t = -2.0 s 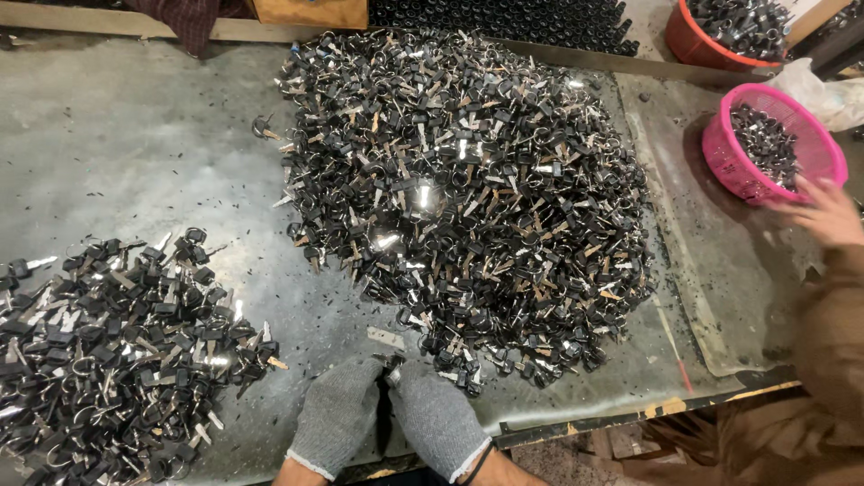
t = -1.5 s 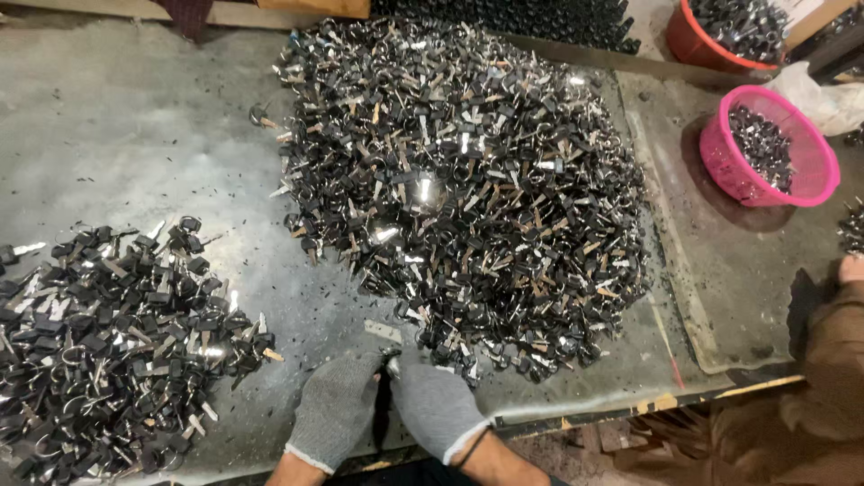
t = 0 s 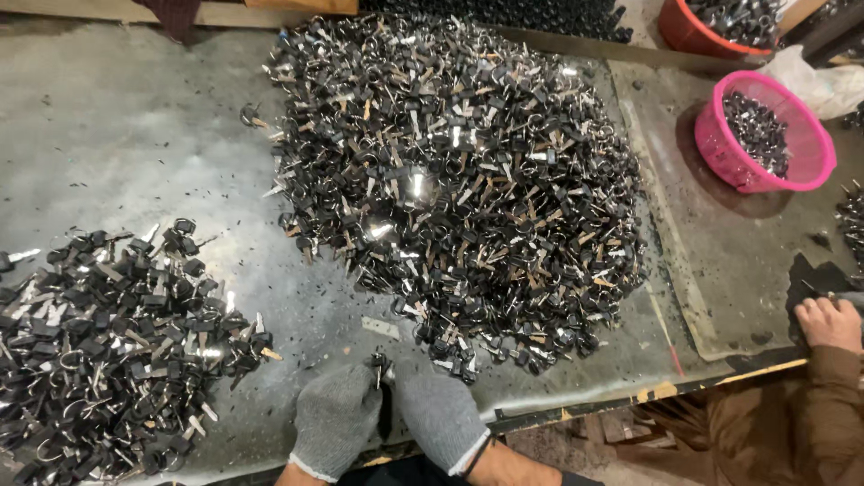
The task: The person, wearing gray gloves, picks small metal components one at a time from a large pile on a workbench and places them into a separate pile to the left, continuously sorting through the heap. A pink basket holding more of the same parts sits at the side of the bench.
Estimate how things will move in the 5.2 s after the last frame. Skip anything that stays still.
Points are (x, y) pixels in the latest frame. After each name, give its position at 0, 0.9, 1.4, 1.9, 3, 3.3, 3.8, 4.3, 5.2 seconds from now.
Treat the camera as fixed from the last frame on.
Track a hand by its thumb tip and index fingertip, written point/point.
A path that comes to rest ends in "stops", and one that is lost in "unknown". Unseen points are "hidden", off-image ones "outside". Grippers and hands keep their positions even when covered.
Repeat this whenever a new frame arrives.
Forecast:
small metal trimming blade: (389, 374) (402, 380) (395, 383) (435, 380) (395, 348) (383, 368) (393, 373) (389, 361) (392, 351)
black-headed keys on a ring: (381, 363) (370, 343) (257, 343) hidden hidden hidden hidden hidden hidden
black-headed keys on a ring: hidden hidden hidden (395, 346) (384, 359) (378, 364) (382, 365) (373, 347) (377, 344)
left hand: (372, 388)/(368, 387) (360, 374)/(345, 375) (293, 352)/(285, 350) (392, 359)/(385, 342) (373, 385)/(375, 370) (373, 375)/(373, 359) (376, 378)/(378, 361) (368, 373)/(372, 356) (372, 371)/(375, 345)
right hand: (409, 386)/(412, 370) (403, 399)/(412, 330) (400, 405)/(410, 386) (407, 394)/(422, 374) (795, 273)/(791, 264) (792, 268)/(787, 262) (792, 264)/(789, 263) (409, 373)/(418, 351) (396, 372)/(408, 367)

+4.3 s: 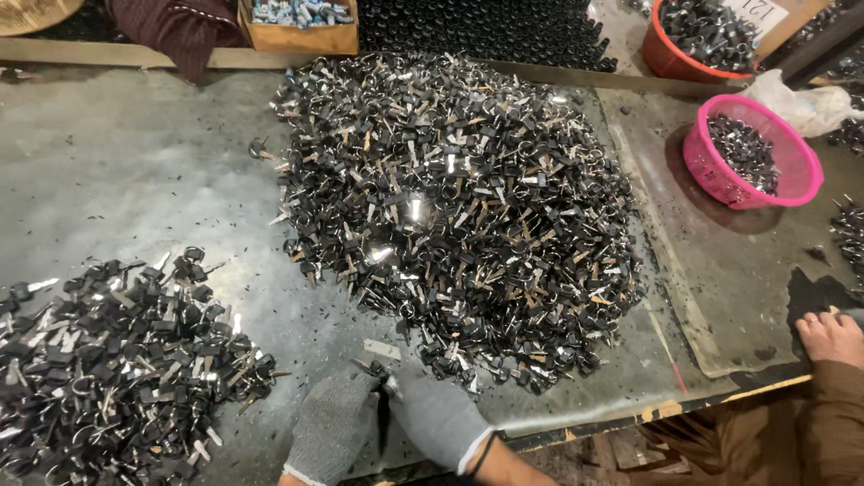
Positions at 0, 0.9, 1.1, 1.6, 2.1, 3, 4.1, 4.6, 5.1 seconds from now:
small metal trimming blade: (391, 383) (394, 373) (387, 395) (383, 389) (385, 395) (409, 407) (387, 433) (394, 391) (397, 389)
left hand: (371, 396)/(374, 378) (374, 393)/(377, 368) (371, 397)/(378, 364) (363, 400)/(373, 366) (367, 404)/(367, 390) (376, 394)/(358, 395) (399, 376)/(397, 361) (378, 396)/(375, 385) (380, 395)/(374, 383)
right hand: (412, 396)/(420, 373) (398, 394)/(410, 389) (408, 404)/(403, 377) (390, 408)/(393, 397) (410, 407)/(412, 392) (407, 420)/(415, 393) (394, 441)/(403, 407) (406, 402)/(415, 388) (403, 402)/(417, 385)

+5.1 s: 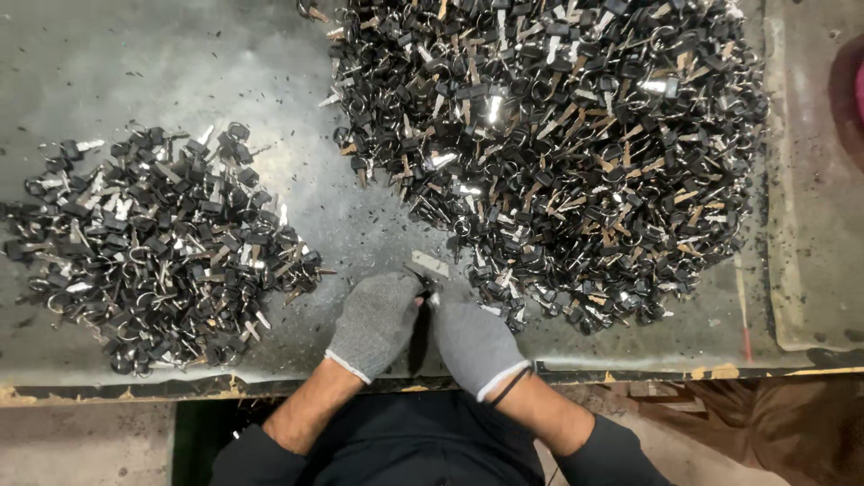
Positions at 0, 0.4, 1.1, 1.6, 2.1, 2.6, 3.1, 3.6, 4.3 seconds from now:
small metal trimming blade: (435, 298) (440, 302) (443, 299) (433, 293) (437, 289) (446, 282) (437, 307) (445, 299) (449, 293)
black-headed keys on a ring: (425, 282) (435, 285) (431, 284) (427, 286) (425, 285) (425, 283) (440, 287) (398, 280) hidden
left hand: (418, 302)/(414, 290) (417, 303)/(417, 295) (417, 307)/(417, 288) (416, 302)/(417, 291) (416, 301)/(419, 274) (415, 307)/(415, 272) (414, 311)/(414, 275) (413, 296)/(398, 304) (416, 297)/(418, 271)

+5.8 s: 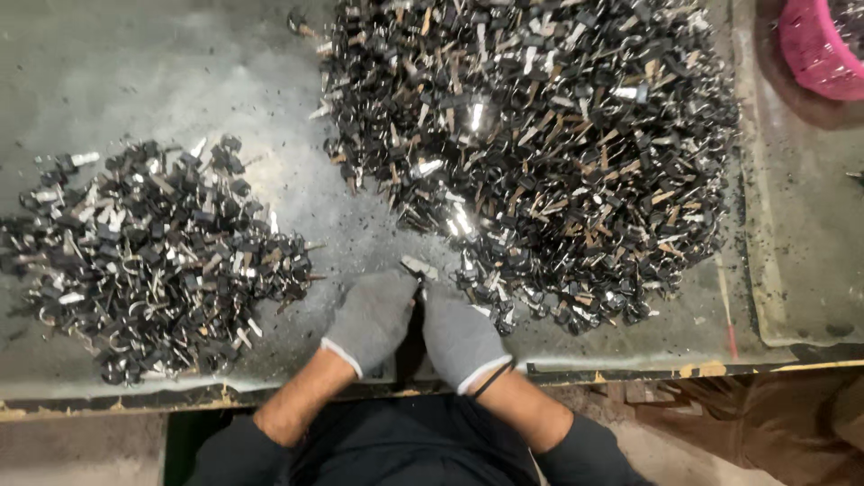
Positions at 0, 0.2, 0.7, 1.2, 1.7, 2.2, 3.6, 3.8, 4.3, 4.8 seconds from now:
small metal trimming blade: (424, 294) (423, 296) (430, 300) (429, 295) (434, 299) (430, 299) (434, 303) (431, 315) (428, 305) (441, 315)
left hand: (409, 299)/(406, 294) (407, 298)/(409, 275) (407, 307)/(418, 282) (407, 304)/(412, 288) (410, 307)/(417, 280) (408, 308)/(415, 286) (408, 311)/(412, 287) (408, 306)/(403, 300) (409, 312)/(410, 290) (400, 307)/(409, 295)
right hand: (434, 310)/(441, 299) (433, 313)/(450, 302) (442, 309)/(453, 301) (442, 318)/(447, 307) (440, 316)/(450, 305) (439, 312)/(450, 302) (438, 321)/(451, 287) (440, 328)/(451, 288) (434, 313)/(450, 303) (434, 333)/(439, 306)

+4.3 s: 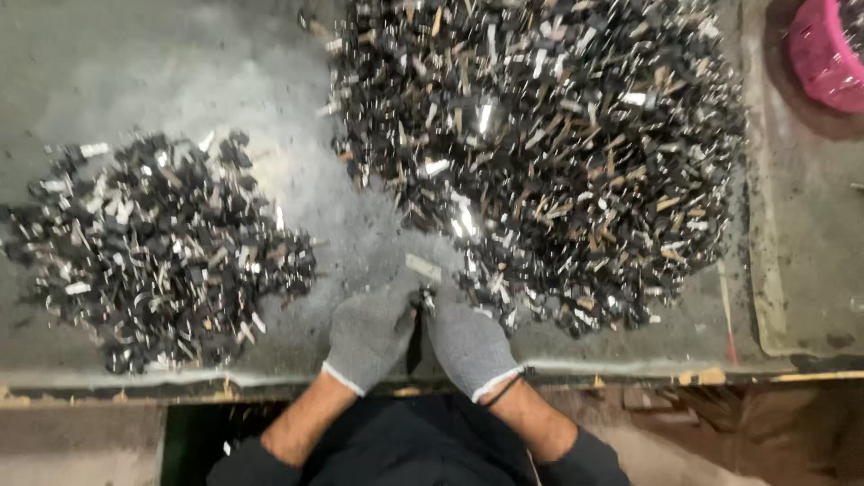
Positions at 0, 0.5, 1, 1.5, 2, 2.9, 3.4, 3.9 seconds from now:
black-headed keys on a ring: hidden (418, 299) (425, 284) (432, 283) (435, 287) (427, 284) (422, 274) (422, 278)
right hand: (435, 312)/(451, 302) (434, 331)/(440, 305) (442, 322)/(455, 301) (436, 316)/(450, 303) (439, 323)/(453, 308) (445, 311)/(454, 287) (438, 316)/(449, 299) (446, 306)/(452, 295)

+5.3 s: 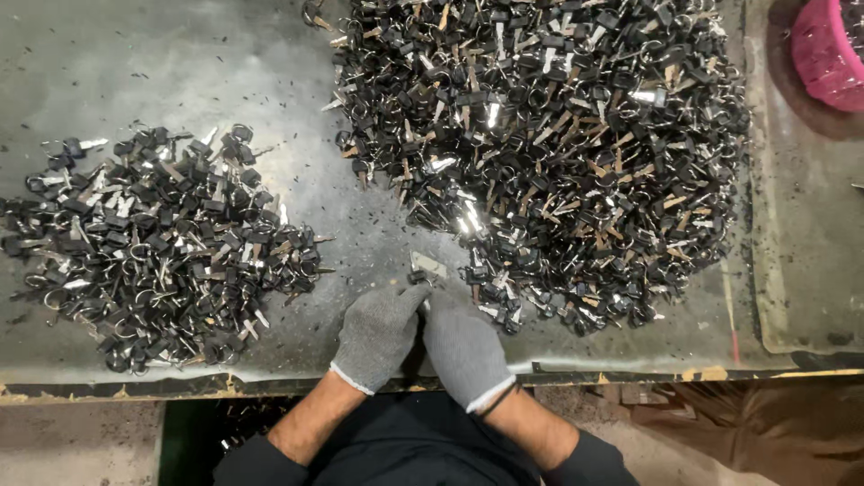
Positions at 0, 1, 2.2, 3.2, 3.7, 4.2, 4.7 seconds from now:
black-headed keys on a ring: hidden hidden (418, 262) (453, 290) (419, 284) (420, 280) (423, 290)
left hand: (408, 310)/(422, 292) (412, 311)/(405, 306) (415, 265)/(417, 245) (453, 300)/(460, 279) (405, 304)/(405, 266) (411, 306)/(408, 291) (408, 310)/(409, 298)
right hand: (435, 318)/(444, 304) (436, 318)/(455, 289) (431, 329)/(444, 306) (428, 367)/(439, 354) (434, 325)/(444, 297) (432, 323)/(443, 304) (431, 319)/(452, 301)

